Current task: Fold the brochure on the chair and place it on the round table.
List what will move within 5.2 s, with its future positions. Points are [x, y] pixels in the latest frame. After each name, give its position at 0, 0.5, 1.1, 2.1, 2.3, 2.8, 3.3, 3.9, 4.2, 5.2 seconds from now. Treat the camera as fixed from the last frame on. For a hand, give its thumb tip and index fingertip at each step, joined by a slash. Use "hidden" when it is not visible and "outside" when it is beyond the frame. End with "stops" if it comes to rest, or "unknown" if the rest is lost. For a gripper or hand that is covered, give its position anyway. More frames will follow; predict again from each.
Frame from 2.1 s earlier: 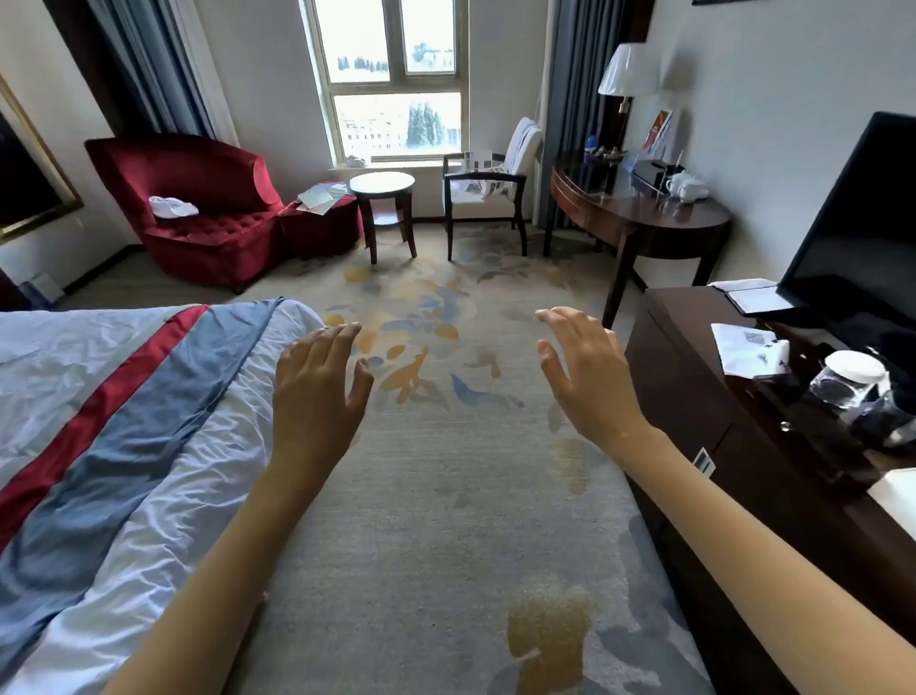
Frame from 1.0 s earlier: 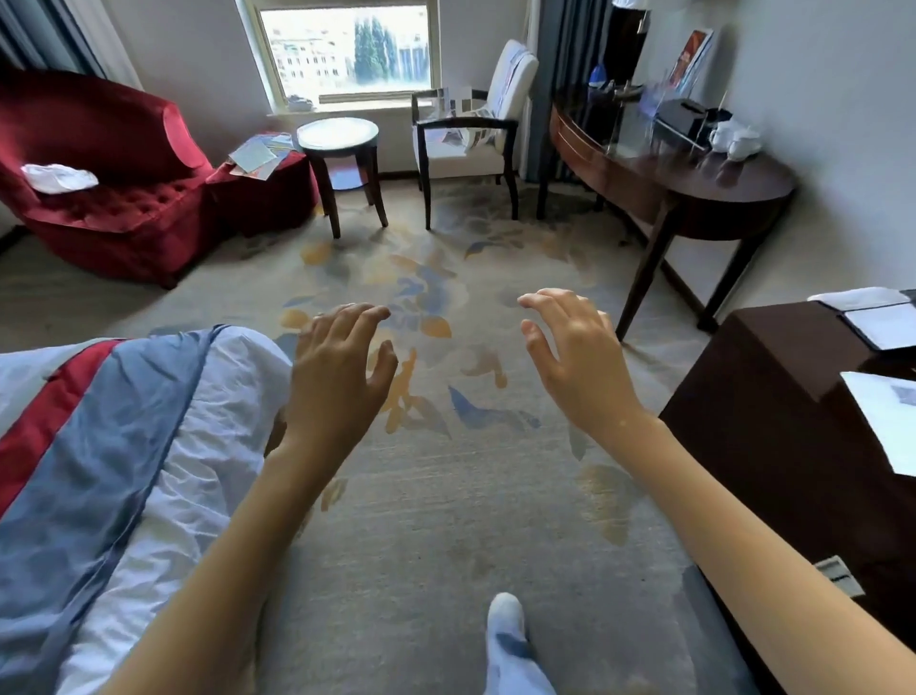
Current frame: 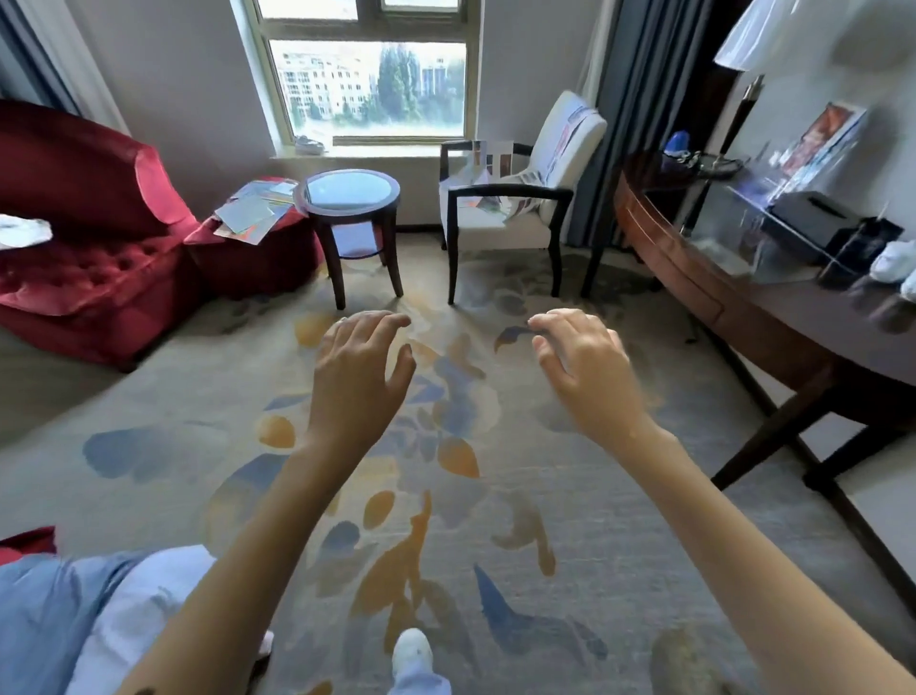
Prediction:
cream brochure with food illustration: hidden [517, 188] [517, 188] [517, 188] [517, 188] [517, 188] [517, 188] [514, 184] [515, 173] [474, 147]
left hand: [402, 347]/[403, 324] [420, 213]/[423, 206] [448, 125]/[450, 121] [482, 106]/[484, 107] [495, 103]/[497, 105] [502, 131]/[503, 136] [506, 150]/[508, 155] [511, 158]/[512, 161] [511, 156]/[509, 150] [473, 126]/[473, 121]
right hand: [539, 339]/[531, 325] [505, 213]/[502, 210] [499, 122]/[496, 123] [513, 102]/[513, 106] [523, 103]/[521, 108] [527, 129]/[526, 135] [529, 152]/[530, 154] [528, 166]/[525, 166] [518, 142]/[516, 143] [479, 111]/[481, 115]

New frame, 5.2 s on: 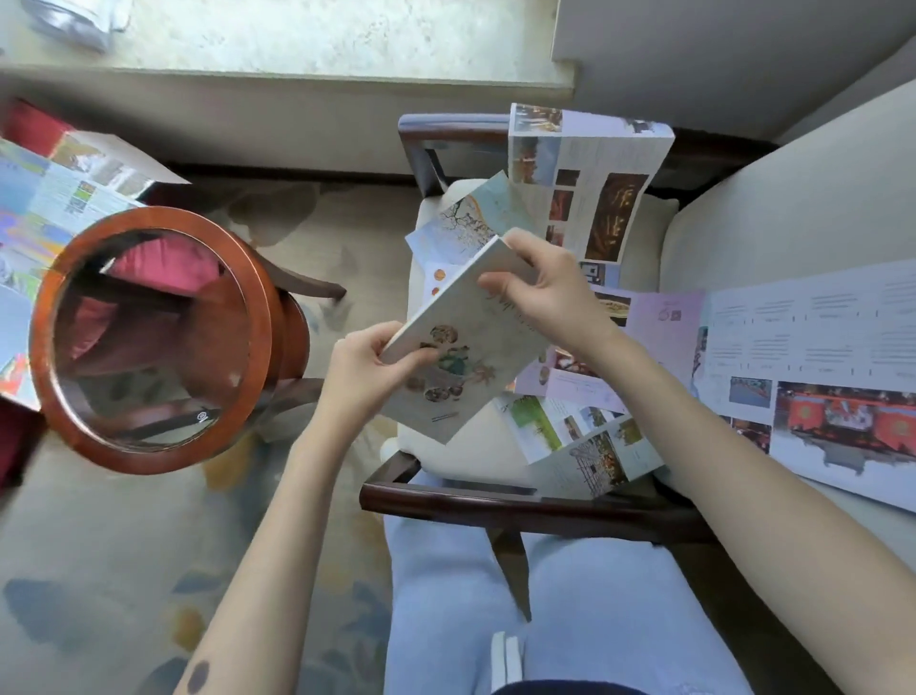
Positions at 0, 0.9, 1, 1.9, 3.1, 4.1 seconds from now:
cream brochure with food illustration: [461, 344] [242, 362] [239, 363] [234, 373] [207, 370] hidden
left hand: [437, 352]/[433, 347] [127, 414]/[119, 396] [134, 417]/[124, 400] [159, 397]/[170, 398] [135, 385]/[139, 405] [518, 359]/[502, 338]
right hand: [478, 274]/[490, 278] [72, 430]/[86, 379] [76, 429]/[90, 377] [142, 389]/[146, 367] [189, 348]/[194, 317] [520, 389]/[545, 367]

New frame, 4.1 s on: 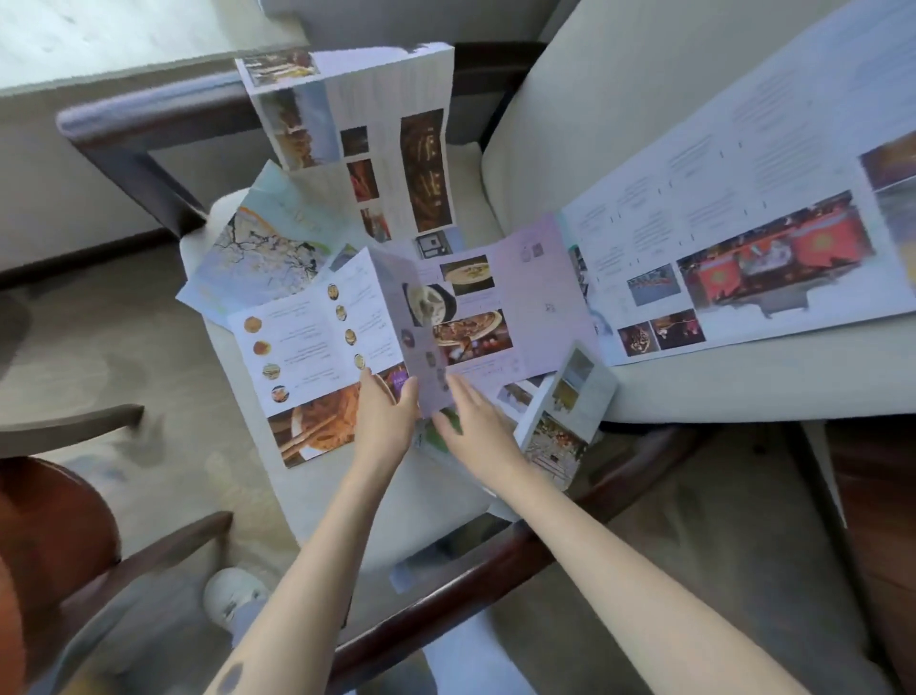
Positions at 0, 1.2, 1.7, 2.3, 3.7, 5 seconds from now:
purple food brochure with crab cover: [408, 330] [357, 364] [367, 356] [374, 383] [407, 439] [273, 398]
left hand: [412, 375]/[378, 360] [274, 439]/[274, 416] [263, 429]/[272, 410] [208, 460]/[219, 449] [265, 515]/[286, 501] [245, 490]/[270, 459]
right hand: [432, 410]/[446, 368] [462, 361]/[498, 343] [484, 347]/[465, 340] [508, 362]/[485, 348] [443, 421]/[416, 414] [341, 459]/[329, 453]

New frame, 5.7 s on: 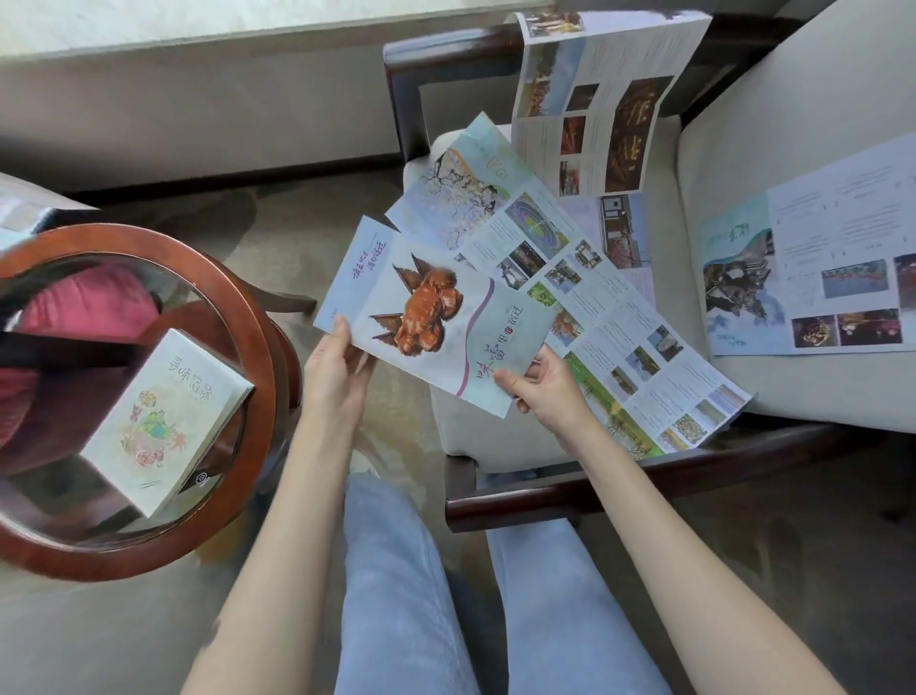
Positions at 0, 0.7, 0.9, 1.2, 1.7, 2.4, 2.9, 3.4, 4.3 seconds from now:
purple food brochure with crab cover: [434, 315] [510, 370] [495, 375] [457, 379] [282, 416] [87, 587] [90, 503] [89, 468] [120, 486]
left hand: [343, 318]/[356, 310] [461, 348]/[444, 358] [461, 355]/[449, 364] [433, 351]/[423, 358] [215, 396]/[214, 399] [31, 574]/[21, 575] [45, 489]/[47, 489] [38, 460]/[48, 452] [134, 463]/[103, 448]
right hand: [491, 371]/[500, 352] [571, 363]/[558, 334] [548, 342]/[568, 292] [456, 344]/[459, 342] [351, 352]/[357, 358] [131, 508]/[143, 518] [132, 433]/[153, 443] [126, 401]/[146, 403] [173, 417]/[182, 413]

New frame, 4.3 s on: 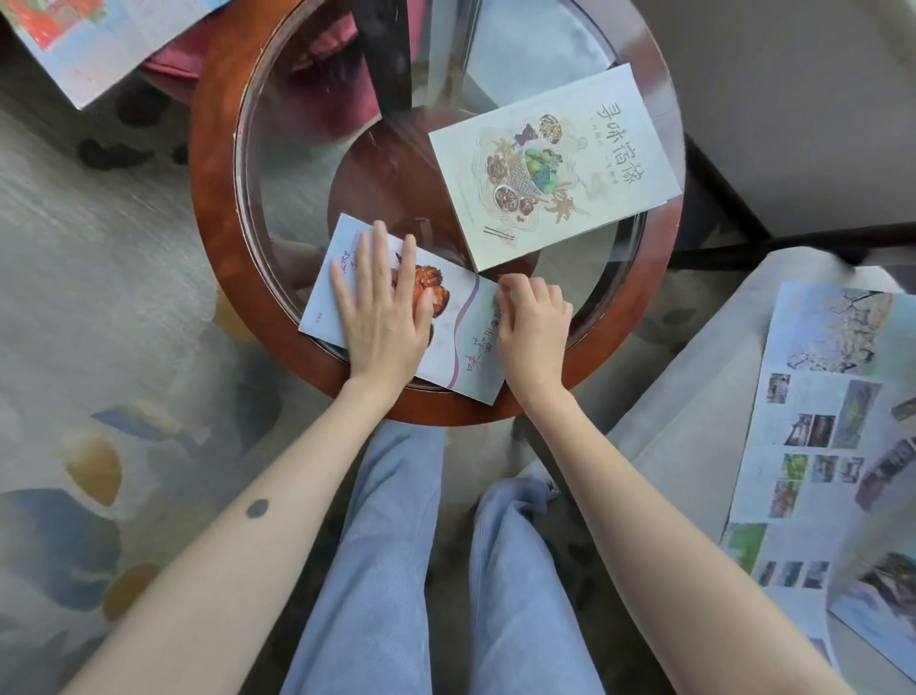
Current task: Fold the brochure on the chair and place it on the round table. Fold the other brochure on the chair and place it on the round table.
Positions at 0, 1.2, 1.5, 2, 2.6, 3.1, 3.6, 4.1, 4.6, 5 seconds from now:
cream brochure with food illustration: [554, 166] [539, 114] [514, 144] [547, 175] [552, 209] [557, 213] [559, 231] stops
purple food brochure with crab cover: [411, 308] [411, 311] [411, 311] [417, 311] [434, 296] [450, 294] [504, 323] stops
light blue brochure with blossom cover: [816, 459] [816, 459] [816, 459] [816, 459] [816, 459] [816, 459] [816, 459] [739, 435] [768, 442] [812, 463]
left hand: [424, 288]/[405, 238] [474, 203]/[468, 158] [516, 273]/[508, 234] [434, 309]/[383, 271] [451, 310]/[420, 237] [461, 303]/[449, 245] [742, 439]/[762, 428] [724, 550]/[724, 552] [829, 608]/[818, 598] outside
right hand: [509, 290]/[505, 285] [593, 121]/[602, 96] [553, 154]/[594, 69] [537, 242]/[533, 185] [486, 337]/[520, 278] [542, 318]/[564, 270] [828, 516]/[806, 514] [826, 614]/[822, 612] [849, 614]/[855, 623] [885, 610]/[878, 604]

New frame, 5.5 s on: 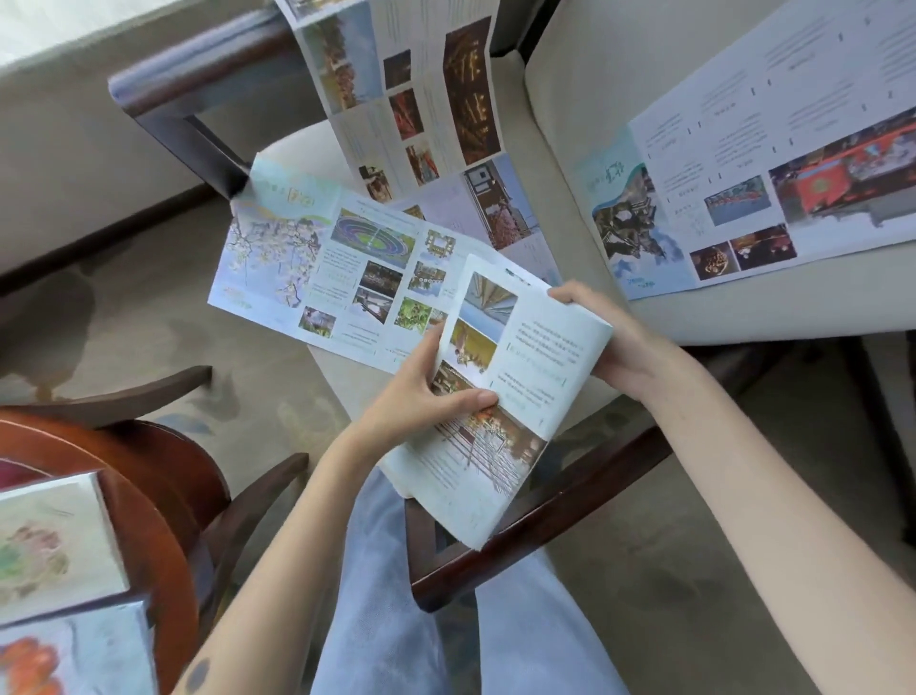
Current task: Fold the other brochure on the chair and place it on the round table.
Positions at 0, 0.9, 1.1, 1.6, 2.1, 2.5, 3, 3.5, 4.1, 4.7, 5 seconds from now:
light blue brochure with blossom cover: [429, 337] [387, 335] [395, 356] [401, 346] [389, 345] [373, 351] [373, 356] [399, 375] [397, 426] [440, 405] [432, 397]
left hand: [497, 395]/[475, 323] [357, 355]/[348, 342] [339, 370]/[332, 364] [443, 436]/[428, 380] [403, 413]/[405, 416] [389, 436]/[388, 426] [451, 452]/[418, 348] [398, 460]/[433, 447] [401, 444]/[352, 348] [403, 460]/[418, 471] [419, 440]/[435, 451]
right hand: [543, 298]/[534, 317] [504, 362]/[521, 347] [488, 346]/[519, 362] [483, 348]/[478, 368] [496, 392]/[502, 370] [474, 417]/[477, 355] [478, 435]/[457, 436] [486, 361]/[487, 342] [448, 446]/[431, 445] [498, 484]/[480, 416] [542, 405]/[471, 436]

